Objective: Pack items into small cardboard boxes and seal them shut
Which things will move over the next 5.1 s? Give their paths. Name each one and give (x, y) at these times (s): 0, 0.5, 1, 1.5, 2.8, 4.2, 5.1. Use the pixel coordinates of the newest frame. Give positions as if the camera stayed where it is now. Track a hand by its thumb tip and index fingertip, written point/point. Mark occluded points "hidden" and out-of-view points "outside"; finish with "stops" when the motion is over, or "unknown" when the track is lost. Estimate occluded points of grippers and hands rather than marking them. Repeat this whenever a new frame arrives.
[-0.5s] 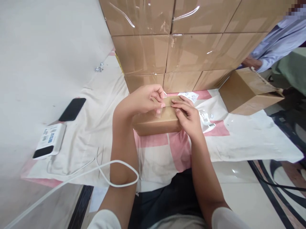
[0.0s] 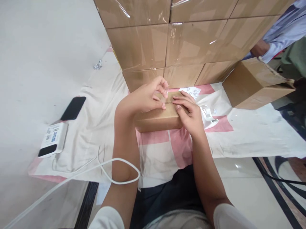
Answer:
long brown cardboard box: (158, 114) (158, 114) (159, 114) (161, 114) (161, 112) (161, 109) (165, 99)
strip of clear tape: (166, 98) (168, 93) (170, 89) (168, 92) (172, 102) stops
left hand: (166, 108)/(166, 91) (166, 104)/(168, 90) (169, 93)/(169, 87) (171, 100)/(168, 89) (168, 103)/(174, 95) unknown
right hand: (176, 106)/(172, 104) (176, 105)/(172, 104) (176, 105)/(173, 105) (176, 105)/(173, 105) (177, 107)/(173, 107) (179, 109)/(170, 108) (199, 89)/(194, 89)

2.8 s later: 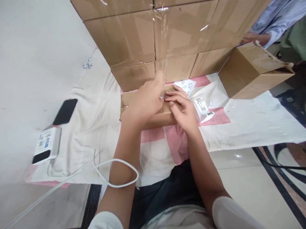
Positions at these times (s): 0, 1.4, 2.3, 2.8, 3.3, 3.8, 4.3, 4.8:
long brown cardboard box: (151, 109) (150, 106) (154, 97) stops
small blue-bordered sticker: hidden hidden hidden (188, 81) (187, 79) (175, 67) (175, 69) (174, 73)
right hand: (168, 102)/(165, 103) (171, 104)/(162, 104) (193, 81)/(188, 82) (185, 82)/(184, 83) (187, 75)/(187, 81) (176, 67)/(177, 71) (177, 68)/(177, 75) (178, 73)/(177, 78)

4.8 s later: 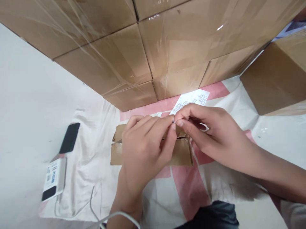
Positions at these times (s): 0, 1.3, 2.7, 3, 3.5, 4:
left hand: (169, 126)/(174, 126) (168, 127)/(174, 126) (168, 126)/(177, 128) (169, 124)/(177, 128) (169, 129)/(176, 135) (169, 132)/(178, 132)
right hand: (179, 123)/(178, 131) (177, 125)/(178, 133) (181, 127)/(175, 136) (181, 126)/(174, 133) (182, 130)/(181, 142) (183, 129)/(179, 138)

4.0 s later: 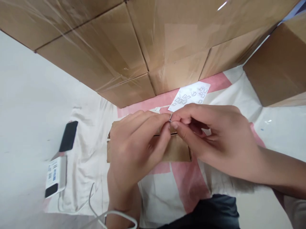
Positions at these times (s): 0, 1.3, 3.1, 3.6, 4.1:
long brown cardboard box: (149, 141) (149, 141) (158, 135) stops
small blue-bordered sticker: (171, 118) (171, 118) hidden (188, 135) (190, 138)
left hand: (165, 127)/(174, 127) (166, 122)/(171, 125) (168, 115)/(169, 116) unknown
right hand: (180, 123)/(175, 133) (182, 118)/(181, 129) (197, 133)/(193, 141) (190, 136)/(190, 141) (189, 140)/(191, 143)

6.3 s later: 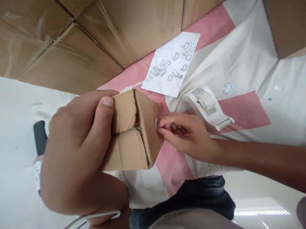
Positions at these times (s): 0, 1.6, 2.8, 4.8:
long brown cardboard box: hidden (115, 129) (44, 189) outside
left hand: (108, 101)/(123, 105) (104, 100)/(117, 117) (105, 117)/(123, 124) unknown
right hand: (161, 130)/(160, 131) (167, 137)/(148, 122) (150, 167)/(156, 99) unknown

